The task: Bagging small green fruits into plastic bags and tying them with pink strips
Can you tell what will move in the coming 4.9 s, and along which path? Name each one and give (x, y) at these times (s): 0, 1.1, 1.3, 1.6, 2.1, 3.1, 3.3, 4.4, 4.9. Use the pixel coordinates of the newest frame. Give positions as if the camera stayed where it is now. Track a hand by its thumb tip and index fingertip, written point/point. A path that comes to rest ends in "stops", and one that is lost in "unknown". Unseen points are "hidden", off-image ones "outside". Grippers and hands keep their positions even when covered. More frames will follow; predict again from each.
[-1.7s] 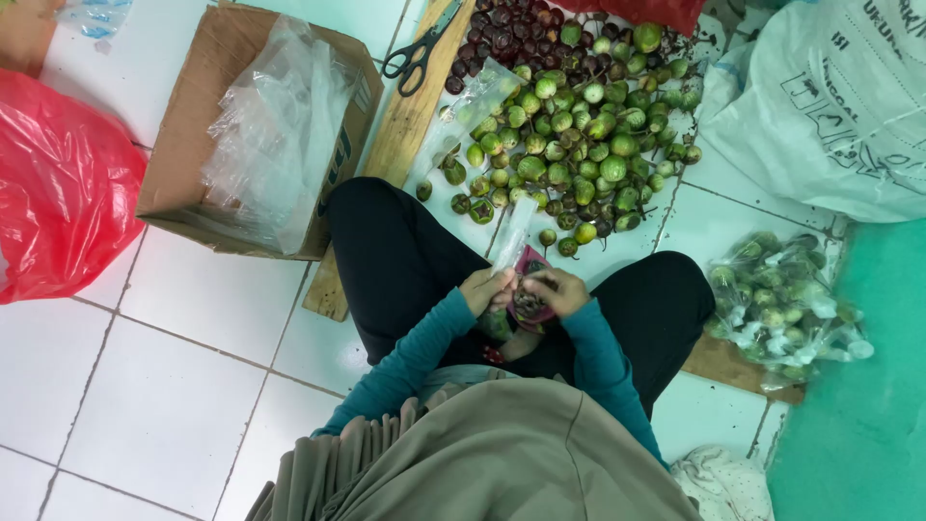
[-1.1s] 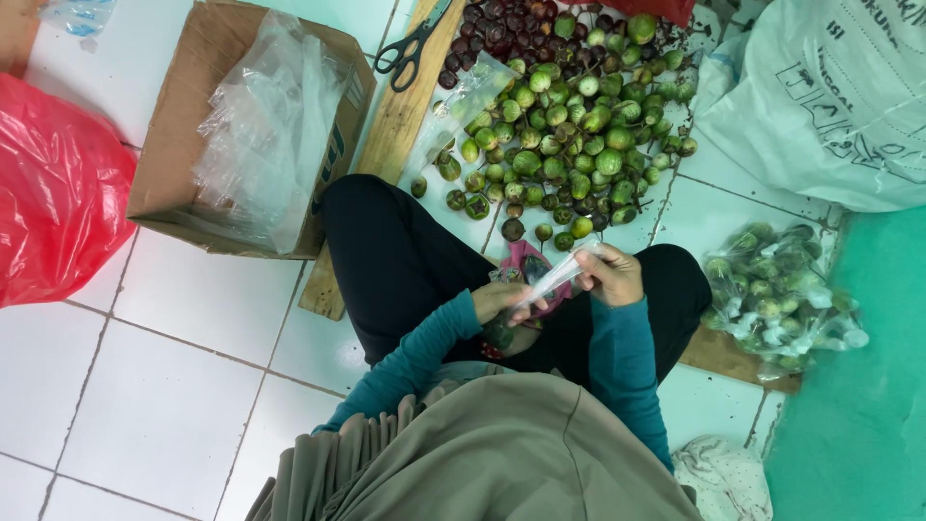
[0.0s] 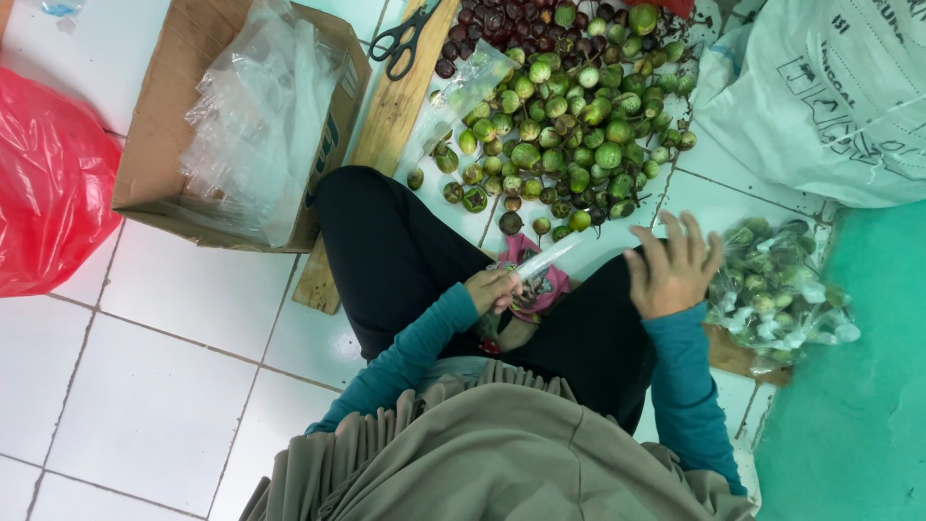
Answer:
clear plastic bag filled with fruits: (518, 282) (520, 279) (509, 269) (503, 252) (509, 259) (504, 265) (503, 265) (509, 266) (589, 256)
left hand: (518, 275)/(520, 294) (529, 269)/(536, 234) (515, 246)/(521, 226) (490, 245)/(504, 231) (506, 248)/(501, 241) (498, 246)/(491, 245) (495, 246)/(492, 243) (510, 253)/(519, 237) (594, 258)/(598, 234)
right hand: (624, 245)/(634, 225) (520, 246)/(522, 254) (517, 241)/(516, 248) (506, 254)/(506, 242) (513, 243)/(510, 236) (516, 251)/(535, 219) (520, 248)/(532, 220) (528, 243)/(528, 234) (612, 237)/(613, 230)

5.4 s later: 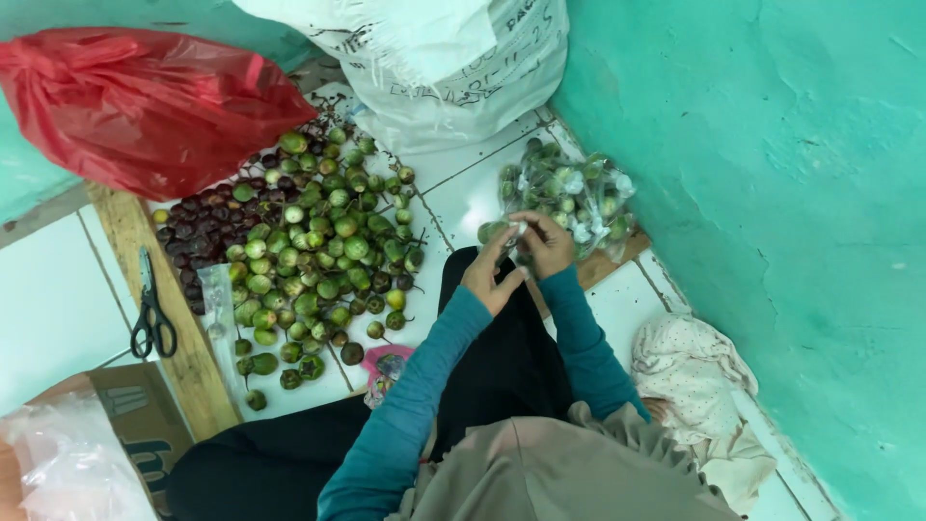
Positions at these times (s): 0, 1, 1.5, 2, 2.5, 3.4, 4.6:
clear plastic bag: (218, 316) (218, 316) (218, 316) (218, 316) (238, 320) (189, 432) (195, 422)
pink patterned cloth: (386, 373) (386, 373) (386, 373) (386, 373) (396, 381) (394, 394) (401, 375)
left hand: (524, 265)/(515, 223) (500, 268)/(494, 246) (366, 379)/(357, 369) (257, 384)/(234, 381) (262, 368)/(251, 375) (221, 465)/(207, 451) (374, 393)/(367, 375)
right hand: (520, 222)/(513, 213) (489, 253)/(474, 244) (337, 389)/(325, 386) (342, 399)/(328, 402) (392, 409)/(380, 389) (401, 413)/(379, 397) (404, 351)/(395, 341)

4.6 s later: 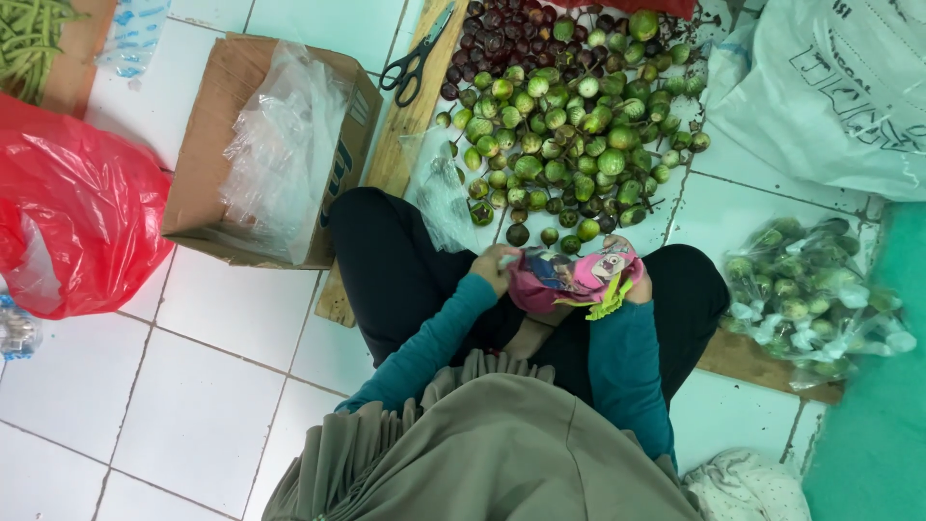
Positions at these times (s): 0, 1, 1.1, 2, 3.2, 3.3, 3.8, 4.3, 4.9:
pink patterned cloth: (573, 278) (552, 268) (527, 276) (548, 278) (532, 266) (535, 263) (563, 265) (540, 265) (540, 275)
round green fruit: hidden (518, 237) (519, 240) (529, 267) (512, 267) (514, 268) (526, 257) (520, 260) (513, 264)
left hand: (513, 266)/(520, 250) (521, 247)/(514, 225) (545, 270)/(536, 240) (538, 276)/(543, 233) (531, 274)/(514, 217) (531, 280)/(513, 224) (523, 248)/(524, 246) (538, 251)/(539, 258) (526, 271)/(517, 245)
right hand: (604, 266)/(602, 251) (572, 237)/(571, 232) (524, 242)/(535, 217) (551, 230)/(554, 238) (512, 252)/(530, 218) (521, 249)/(532, 220) (588, 232)/(589, 217) (545, 236)/(544, 218) (518, 249)/(532, 244)

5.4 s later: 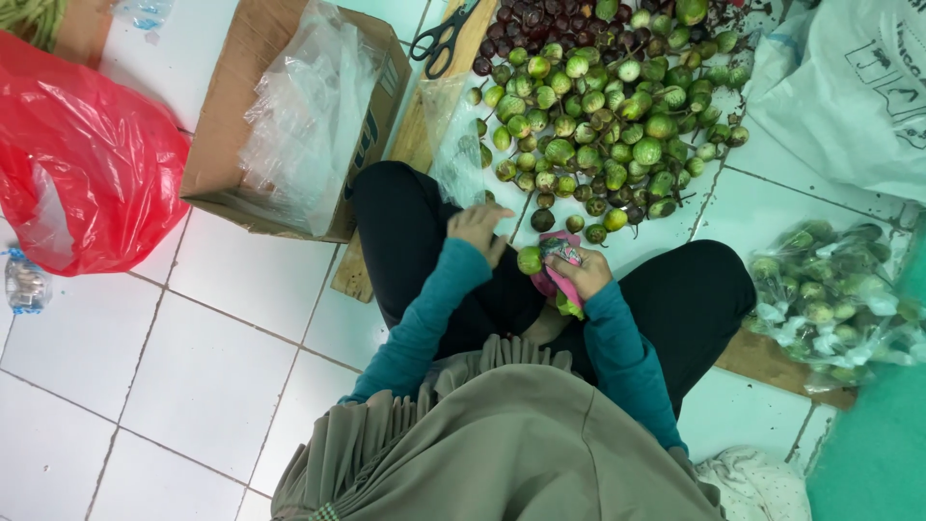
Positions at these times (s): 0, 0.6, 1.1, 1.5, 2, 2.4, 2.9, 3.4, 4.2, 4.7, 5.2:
clear plastic bag: (457, 145) (458, 154) (492, 197) (501, 208) (502, 222) (508, 240) (514, 248) (530, 264) (526, 252) (505, 225) (489, 180)
pink patterned cloth: (560, 271) (561, 274) (559, 284) (567, 287) (543, 300) (546, 322) (544, 332) (559, 335) (567, 310) (594, 284) (581, 309)
round green fruit: (530, 260) (535, 256) (538, 248) (560, 252) (509, 274) (503, 300) (503, 312) (517, 309) (509, 253) (505, 228) (495, 205)
left hand: (503, 237)/(511, 212) (462, 200)/(459, 201) (521, 239)/(512, 238) (506, 232)/(510, 224) (503, 243)/(509, 235) (506, 270)/(512, 252) (512, 271)/(527, 261) (520, 269)/(541, 258) (549, 283)/(560, 261) (493, 225)/(497, 196) (466, 174)/(464, 140)
right hand: (545, 262)/(553, 264) (548, 263)/(555, 266) (555, 258)/(560, 264) (580, 261)/(583, 265) (529, 279)/(527, 275) (523, 301)/(524, 300) (522, 311)/(518, 310) (536, 313)/(537, 308) (560, 275)/(571, 270) (650, 276)/(638, 246) (593, 299)/(583, 271)

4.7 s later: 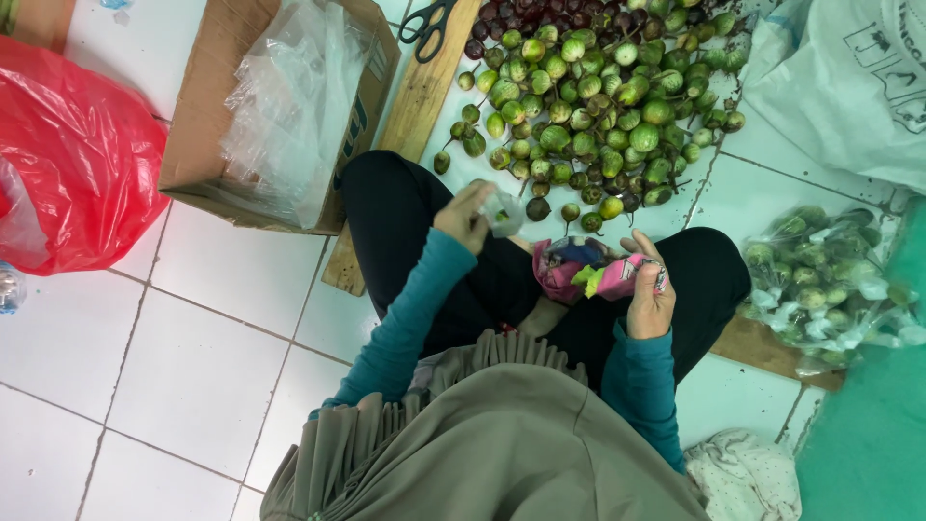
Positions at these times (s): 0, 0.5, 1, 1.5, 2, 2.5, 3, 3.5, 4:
clear plastic bag: (501, 213) (484, 167) (539, 159) stops
pink patterned cloth: (593, 272) (581, 298) (558, 280) (566, 290) (569, 284) (617, 284) (604, 282) (583, 280) (584, 283)
round green fruit: (501, 216) (491, 191) (510, 191) (502, 197) stops
round green fruit: (590, 221) (590, 221) (590, 221) (585, 222) (584, 209) (553, 243) (587, 301) (573, 294) (583, 286)
left hand: (488, 213)/(493, 183) (461, 161)/(458, 125) (510, 190)/(513, 170) (582, 235)/(589, 213) (598, 228)/(593, 210) (550, 236)/(553, 240) (598, 310)/(599, 294) (589, 312)/(582, 282) (570, 229)/(574, 210)
right hand: (650, 263)/(637, 234) (593, 287)/(582, 259) (576, 271)/(551, 273) (565, 277)/(553, 289) (570, 284)/(571, 249) (660, 313)/(645, 293) (640, 289)/(630, 282) (583, 273)/(590, 272) (590, 261)/(594, 262)

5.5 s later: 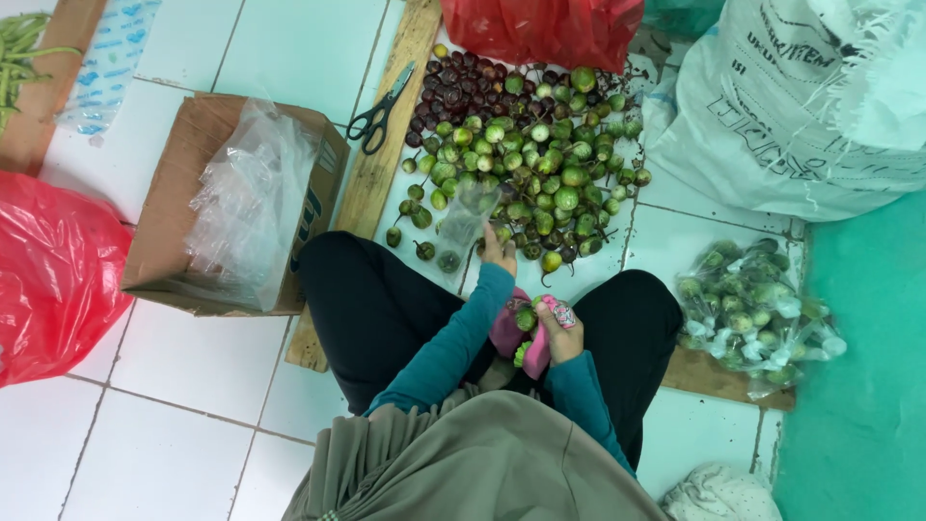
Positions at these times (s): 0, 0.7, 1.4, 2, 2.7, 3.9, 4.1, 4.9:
clear plastic bag: (466, 224) (466, 224) (466, 224) (466, 224) (466, 224) (466, 224) (466, 224) (470, 200)
pink patterned cloth: (530, 330) (523, 303) (538, 304) (533, 307) (510, 308) (520, 316) (521, 315) (513, 247)
small green fruit: hidden (501, 280) (507, 295) (517, 303) hidden (507, 296) (503, 287) hidden
left hand: (483, 223)/(481, 229) (508, 286)/(498, 264) (519, 303)/(512, 280) (520, 314)/(516, 267) (498, 314)/(499, 258) (505, 289)/(505, 287) (507, 284)/(505, 277) (478, 187)/(458, 181)
right hand: (535, 302)/(542, 304) (558, 268)/(548, 254) (555, 274)/(563, 272) (535, 272)/(537, 273) (496, 295)/(508, 279) (501, 291)/(514, 289) (504, 290)/(519, 292) (499, 203)/(527, 201)

